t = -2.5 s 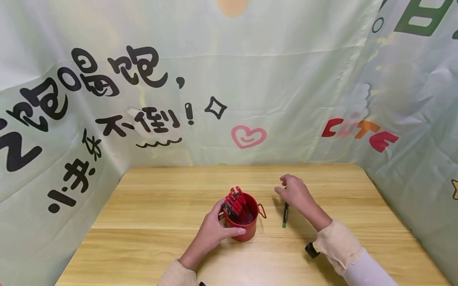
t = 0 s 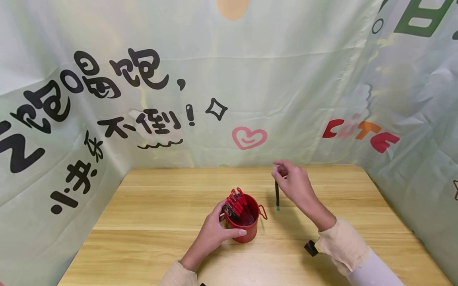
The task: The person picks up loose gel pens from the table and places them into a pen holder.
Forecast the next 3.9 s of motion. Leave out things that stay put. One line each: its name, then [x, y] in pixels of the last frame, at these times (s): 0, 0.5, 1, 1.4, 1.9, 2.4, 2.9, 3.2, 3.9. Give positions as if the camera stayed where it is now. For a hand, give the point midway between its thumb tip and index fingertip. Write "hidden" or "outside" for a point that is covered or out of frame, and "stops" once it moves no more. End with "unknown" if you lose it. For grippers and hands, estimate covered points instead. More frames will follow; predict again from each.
black gel pen with green tip: [277, 189] [267, 180] [256, 179] [252, 188] [250, 200] [248, 206] stops
right hand: [276, 168] [268, 162] [258, 163] [253, 173] [248, 183] [246, 192] [244, 194] [245, 195] [256, 192]

